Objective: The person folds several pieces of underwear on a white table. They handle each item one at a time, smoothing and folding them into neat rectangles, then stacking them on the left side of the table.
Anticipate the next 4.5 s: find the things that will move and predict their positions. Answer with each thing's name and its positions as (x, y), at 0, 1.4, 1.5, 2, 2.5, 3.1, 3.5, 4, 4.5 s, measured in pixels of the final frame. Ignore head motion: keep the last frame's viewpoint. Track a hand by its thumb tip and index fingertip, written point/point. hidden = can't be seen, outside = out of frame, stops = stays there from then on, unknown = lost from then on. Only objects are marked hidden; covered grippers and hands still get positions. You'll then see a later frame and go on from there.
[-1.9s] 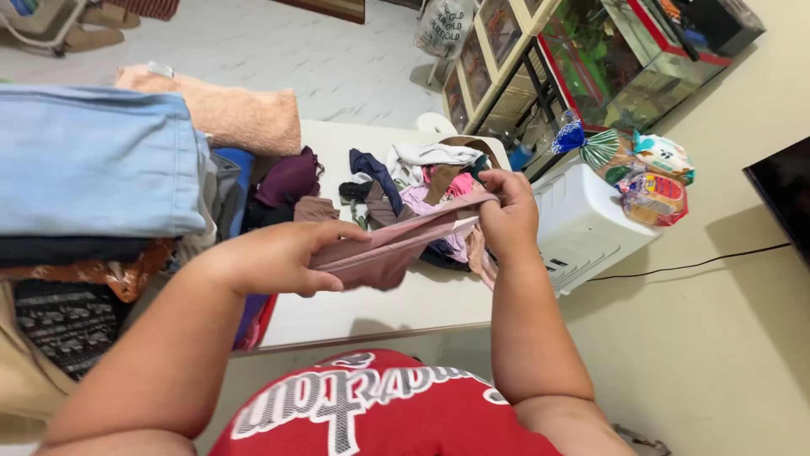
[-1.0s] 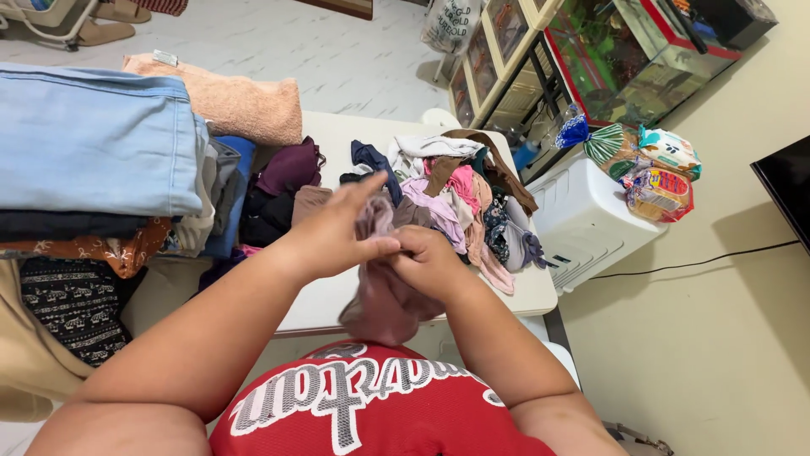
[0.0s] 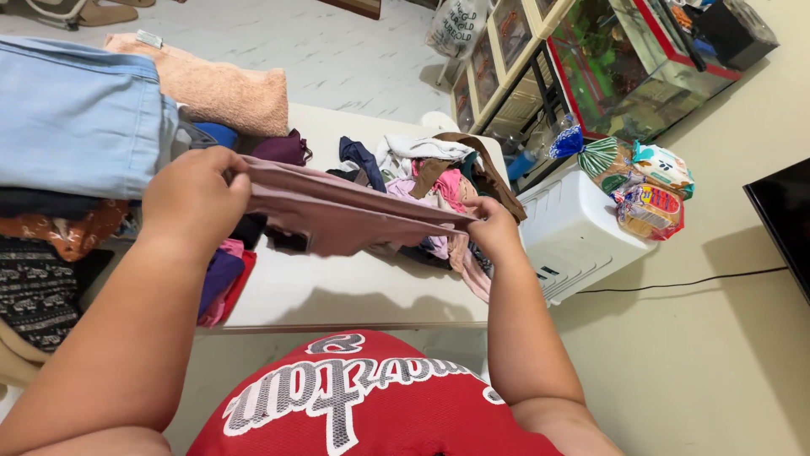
dusty mauve ribbed underwear: (348, 213) (403, 253) (408, 251) (411, 250) (398, 244) (452, 264) (390, 238) (363, 266) (404, 262)
left hand: (237, 178)/(242, 172) (319, 279)/(328, 280) (326, 283)/(338, 278) (304, 277)/(297, 293) (279, 255)/(278, 263) (425, 287)/(404, 218) (385, 196)/(391, 204) (315, 218)/(308, 227) (364, 231)/(374, 221)
right hand: (476, 227)/(463, 205) (494, 197)/(499, 202) (504, 192)/(507, 195) (505, 206)/(521, 202) (483, 204)/(485, 201) (452, 227)/(444, 233) (420, 266)/(413, 226) (449, 267)/(451, 269) (410, 246)/(398, 218)

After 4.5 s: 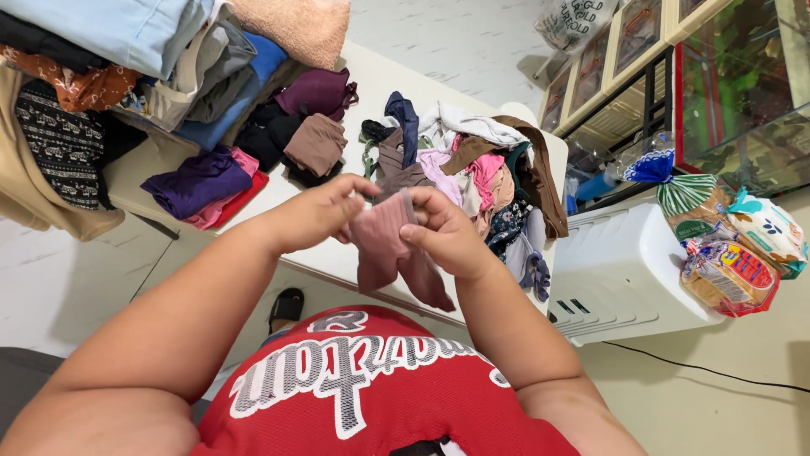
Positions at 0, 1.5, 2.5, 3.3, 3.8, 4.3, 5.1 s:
dusty mauve ribbed underwear: (392, 247) (350, 172) (366, 253) (361, 214) (355, 239) (350, 229) (340, 246)
left hand: (358, 199)/(376, 192) (275, 189)/(275, 190) (350, 203)/(363, 192) (257, 169)/(260, 162) (243, 197)/(246, 196) (250, 184)/(246, 171) (293, 193)/(285, 177)
right hand: (404, 232)/(402, 198) (438, 211)/(439, 206) (410, 251)/(411, 233) (472, 256)/(481, 249) (482, 260)/(482, 253) (480, 274)/(483, 273) (429, 239)/(435, 220)

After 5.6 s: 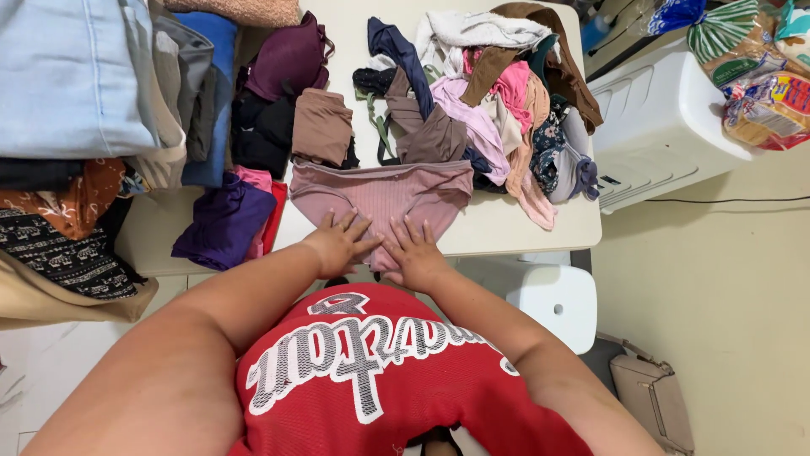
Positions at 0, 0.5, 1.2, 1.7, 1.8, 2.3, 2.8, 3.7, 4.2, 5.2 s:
dusty mauve ribbed underwear: (381, 203) (381, 207) (382, 224) (379, 222) (380, 224) (384, 223) (387, 225) (383, 219) (363, 216) (362, 218)
left hand: (354, 270)/(378, 240) (367, 266)/(382, 244) (382, 218)/(373, 213) (366, 202)/(357, 196) (370, 210)/(371, 207) (378, 253)/(382, 212) (377, 257)/(384, 213) (390, 273)/(400, 231) (394, 229)/(397, 211) (315, 218)/(308, 186)
right hand: (387, 277)/(382, 239) (405, 265)/(391, 251) (395, 215)/(403, 214) (400, 216)/(409, 210) (398, 218)/(401, 200) (417, 223)/(421, 195) (458, 222)/(460, 218) (448, 211)/(459, 213) (414, 223)/(410, 214) (378, 249)/(372, 217)

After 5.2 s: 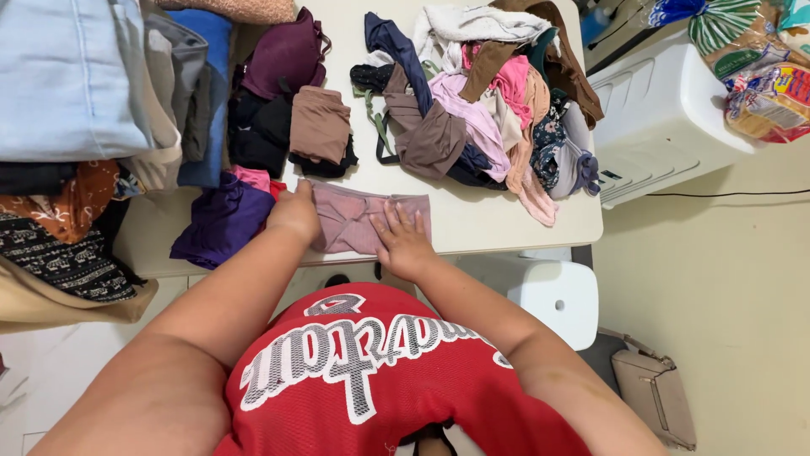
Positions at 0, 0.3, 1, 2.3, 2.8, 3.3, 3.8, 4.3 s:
dusty mauve ribbed underwear: (361, 219) (360, 219) (373, 221) (386, 226) (412, 229) (407, 224) (315, 122) (313, 127)
left hand: (314, 220)/(306, 188) (318, 210)/(320, 202) (364, 253)/(371, 238) (381, 222)/(373, 217) (406, 229)/(390, 201) (420, 213)/(403, 211) (316, 130)/(289, 72) (335, 154)/(327, 125)
right hand: (377, 250)/(371, 218) (377, 250)/(371, 218) (378, 202)/(377, 188) (400, 205)/(392, 204) (432, 217)/(431, 217) (422, 206)/(423, 207) (409, 187)/(412, 177) (426, 188)/(425, 151)

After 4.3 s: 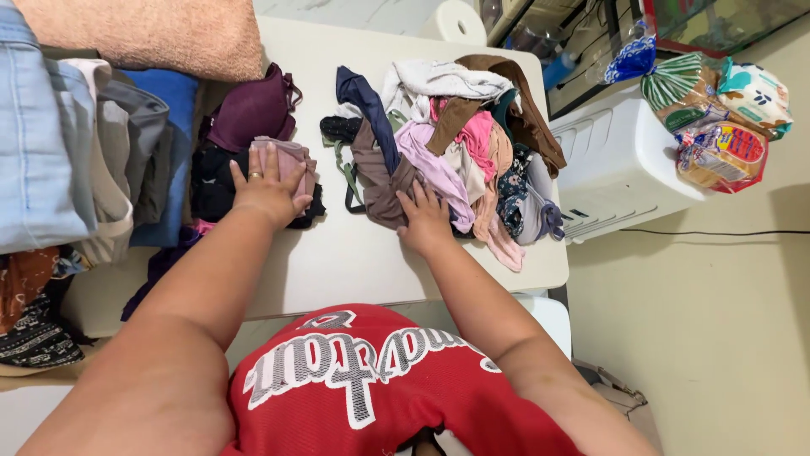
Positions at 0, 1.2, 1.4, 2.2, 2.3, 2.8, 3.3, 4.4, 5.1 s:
dusty mauve ribbed underwear: (286, 170) (315, 190) stops
light lilac-pink underwear: (435, 168) (487, 240) (505, 256) (525, 265) (511, 256) (516, 261) (474, 217) (442, 251) (472, 215)
left hand: (309, 196)/(301, 167) (402, 291)/(405, 273) (395, 292)/(404, 274) (551, 245)/(564, 234) (543, 267)/(574, 223) (469, 305)/(467, 281) (330, 225)/(329, 208) (372, 271)/(367, 268) (329, 186)/(303, 194)
right hand: (400, 228)/(399, 192) (660, 190)/(650, 178) (721, 224)/(715, 206) (539, 347)/(553, 234) (538, 279)/(545, 222) (636, 222)/(600, 204) (649, 178)/(649, 162) (535, 206)/(540, 200) (680, 190)/(658, 193)

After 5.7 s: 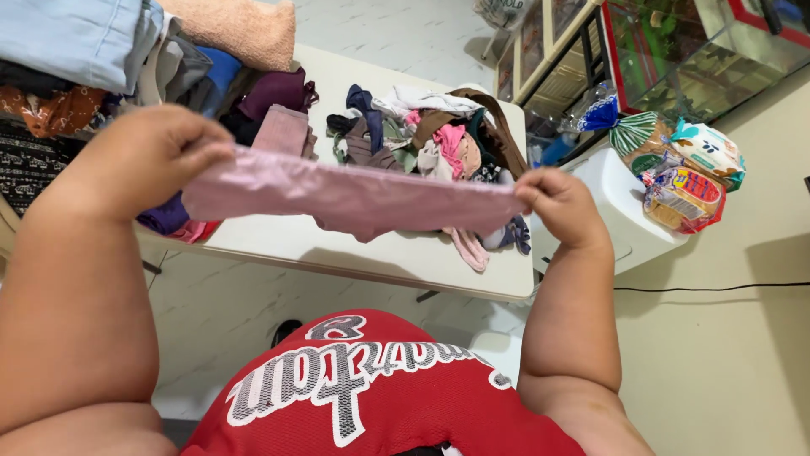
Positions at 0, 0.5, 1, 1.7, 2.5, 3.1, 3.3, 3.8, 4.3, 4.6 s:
light lilac-pink underwear: (357, 199) (345, 247) (351, 238) (351, 243) (357, 243) (359, 238) (362, 238) (362, 226) (377, 241) (375, 240)
left hand: (228, 152)/(233, 148) (245, 190)/(242, 185) (285, 187)/(291, 182) (306, 306)/(331, 285) (342, 291)/(352, 284) (346, 301)/(356, 293) (350, 305)/(349, 301) (351, 243)/(353, 241) (359, 221)/(358, 215) (357, 217)/(360, 219)
right hand: (519, 192)/(516, 191) (462, 202)/(455, 200) (389, 259)/(387, 246) (365, 312)/(353, 303) (377, 275)/(370, 266) (389, 297)/(379, 279) (392, 300)/(376, 285) (382, 249)/(380, 244) (432, 217)/(449, 203) (433, 230)/(441, 225)

